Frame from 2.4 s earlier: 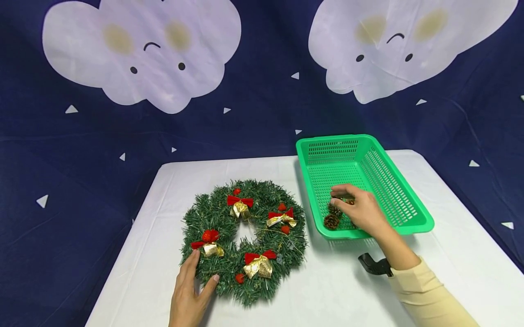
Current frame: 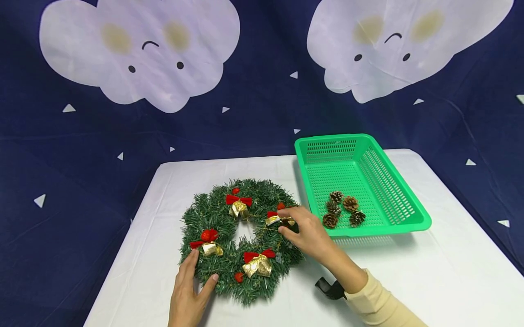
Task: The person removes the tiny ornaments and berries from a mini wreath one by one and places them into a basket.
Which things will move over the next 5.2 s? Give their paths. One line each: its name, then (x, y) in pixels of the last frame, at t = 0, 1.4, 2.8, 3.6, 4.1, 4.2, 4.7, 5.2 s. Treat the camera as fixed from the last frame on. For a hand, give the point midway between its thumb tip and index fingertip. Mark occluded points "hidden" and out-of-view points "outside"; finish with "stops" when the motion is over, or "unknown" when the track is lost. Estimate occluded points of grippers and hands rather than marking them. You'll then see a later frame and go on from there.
small red berry: hidden (285, 228) (279, 224) (294, 204) (311, 194) (315, 193) (328, 191) (342, 186)
right hand: (279, 222) (284, 227) (277, 225) (294, 204) (311, 194) (315, 193) (328, 190) (342, 186)

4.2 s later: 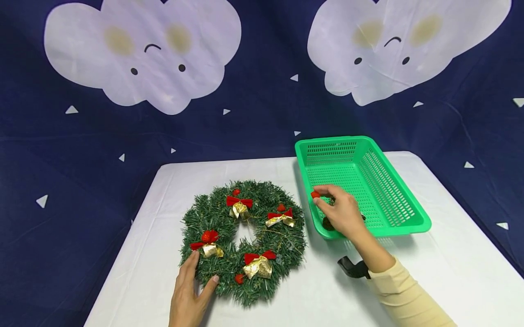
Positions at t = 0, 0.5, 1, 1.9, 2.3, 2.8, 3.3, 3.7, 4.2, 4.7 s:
small red berry: (315, 194) (328, 192) (342, 188) (349, 190) (346, 201) (343, 208) stops
right hand: (315, 194) (328, 192) (342, 188) (349, 190) (349, 192) (347, 188) (330, 191) (312, 199) (288, 221) (265, 246)

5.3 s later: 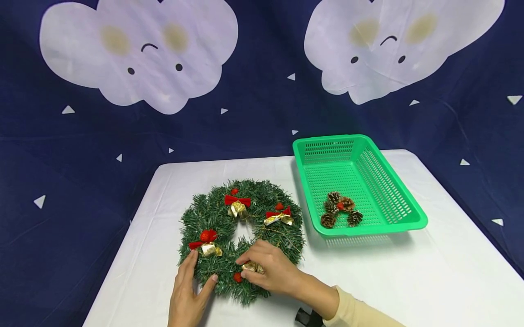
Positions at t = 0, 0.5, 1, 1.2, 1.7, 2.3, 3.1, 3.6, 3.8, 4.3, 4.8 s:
small red berry: (238, 277) (238, 277) (238, 276) (238, 276) (238, 278) (237, 278) (242, 257) (257, 231) (265, 224) (285, 209) (301, 199)
right hand: (239, 270) (233, 278) (233, 277) (235, 277) (234, 281) (233, 281) (240, 259) (255, 234) (263, 226) (283, 211) (301, 201)

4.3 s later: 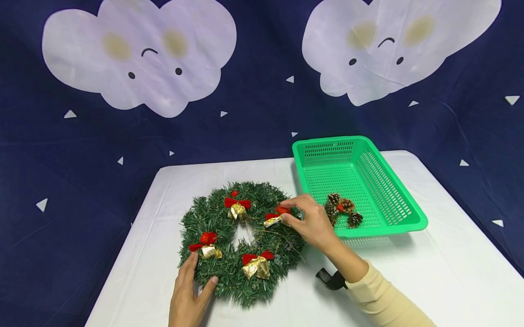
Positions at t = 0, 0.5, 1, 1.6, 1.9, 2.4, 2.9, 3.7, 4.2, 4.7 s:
small red berry: (284, 211) (300, 201) (319, 194) (334, 189) (338, 190) (344, 191) (352, 192) (365, 205) (376, 215) (376, 215)
right hand: (282, 212) (300, 202) (320, 194) (334, 189) (339, 190) (344, 192) (351, 192) (333, 189) (307, 192) (293, 191)

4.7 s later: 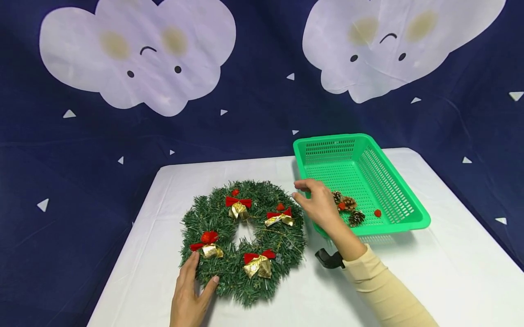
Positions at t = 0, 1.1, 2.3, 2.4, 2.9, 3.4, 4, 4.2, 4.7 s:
small red berry: (280, 206) (282, 206) (282, 209) (282, 208) (281, 205) (275, 199) (282, 193) (285, 192) (294, 190)
right hand: (294, 190) (278, 201) (280, 206) (280, 207) (278, 204) (273, 198) (280, 193) (283, 192) (292, 189)

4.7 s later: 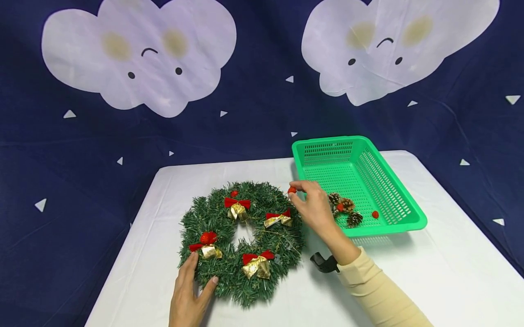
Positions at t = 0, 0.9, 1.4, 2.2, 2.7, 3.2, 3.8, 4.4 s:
small red berry: (292, 191) (320, 191) (333, 189) (344, 190) (341, 201) (335, 204) stops
right hand: (290, 190) (318, 189) (330, 188) (343, 191) (345, 191) (341, 187) (315, 188) (284, 194)

